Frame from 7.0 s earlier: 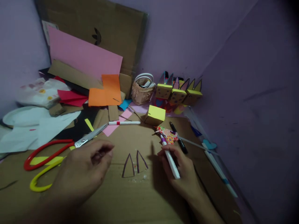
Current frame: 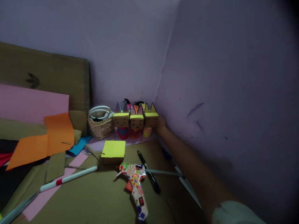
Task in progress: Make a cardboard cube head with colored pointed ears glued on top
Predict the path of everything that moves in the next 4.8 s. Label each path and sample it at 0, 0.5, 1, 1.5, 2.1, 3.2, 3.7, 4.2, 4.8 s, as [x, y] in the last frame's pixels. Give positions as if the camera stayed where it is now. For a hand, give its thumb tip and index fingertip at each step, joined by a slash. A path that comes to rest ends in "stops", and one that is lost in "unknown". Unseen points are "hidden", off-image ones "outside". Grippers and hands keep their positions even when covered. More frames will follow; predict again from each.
white marker with pink tip and teal band: hidden hidden [143, 186] outside outside outside hidden hidden hidden
white cap of the pink marker: hidden hidden [170, 214] outside outside outside hidden hidden hidden

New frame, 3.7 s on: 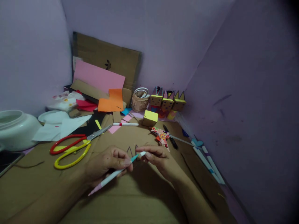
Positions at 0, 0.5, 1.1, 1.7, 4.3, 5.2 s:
white marker with pink tip and teal band: [114, 175] [110, 176] [116, 182] [159, 153] [171, 146] [165, 151]
white cap of the pink marker: [142, 154] [138, 160] [136, 161] [160, 132] [185, 132] [183, 156]
pointed cardboard ear with purple outline: [129, 152] [129, 152] [129, 152] [128, 157] [134, 152] [136, 152]
left hand: [132, 161]/[130, 171] [131, 167]/[129, 173] [138, 170]/[131, 174] [130, 162]/[124, 159] [138, 153]/[131, 163] [138, 156]/[133, 168]
right hand: [143, 154]/[137, 151] [140, 159]/[132, 159] [135, 159]/[135, 165] [157, 134]/[158, 143] [179, 129]/[166, 142] [158, 147]/[154, 145]

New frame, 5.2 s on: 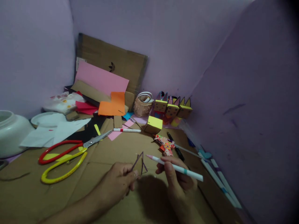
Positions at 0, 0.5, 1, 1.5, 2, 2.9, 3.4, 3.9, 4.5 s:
white marker with pink tip and teal band: [175, 167] [174, 169] [161, 166] [182, 168] [174, 174] [169, 174] [168, 175] [170, 172] [172, 171]
white cap of the pink marker: [199, 177] [197, 182] [167, 179] [207, 180] [199, 183] [191, 180] [190, 179] [193, 179] [195, 179]
pointed cardboard ear with purple outline: [139, 165] [139, 165] [142, 167] [139, 169] stops
left hand: [141, 170]/[134, 185] [144, 171]/[134, 188] [145, 178]/[136, 189] [142, 176]/[135, 185] [144, 180]/[135, 185] [145, 179]/[151, 174] [145, 179]/[150, 177] [144, 179]/[149, 176] [146, 179]/[148, 180]
right hand: [166, 162]/[161, 159] [166, 163]/[161, 157] [142, 170]/[150, 165] [182, 161]/[167, 158] [162, 165]/[156, 169] [157, 167]/[153, 174] [156, 167]/[152, 176] [158, 165]/[153, 171] [160, 164]/[155, 169]

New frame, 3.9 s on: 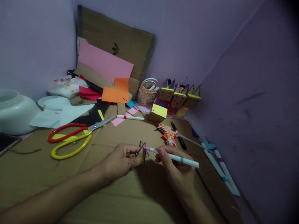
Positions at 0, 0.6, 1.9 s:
white cap of the pink marker: [195, 164] [197, 164] [199, 160]

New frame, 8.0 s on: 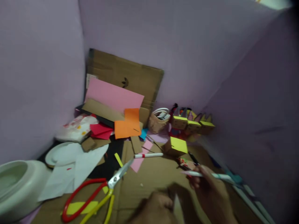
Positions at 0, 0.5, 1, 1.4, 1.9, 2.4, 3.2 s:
white marker with pink tip and teal band: [209, 175] [208, 193] [203, 195] [200, 197] stops
white cap of the pink marker: [229, 179] [235, 198] [229, 199] [227, 200] [226, 200] [225, 198] [226, 202]
pointed cardboard ear with purple outline: [178, 210] [172, 201] [168, 201] [169, 201] [168, 201] [167, 199] [167, 198]
left hand: [189, 223]/[182, 223] [178, 213]/[174, 209] [176, 215]/[172, 196] [177, 216]/[172, 198] [176, 215]/[172, 200] [174, 212]/[172, 201] [174, 211]/[172, 200]
right hand: [202, 169]/[197, 173] [199, 184]/[192, 191] [193, 188]/[188, 195] [191, 191]/[186, 198] [191, 192]/[187, 198] [191, 192]/[187, 198] [189, 193]/[185, 199]

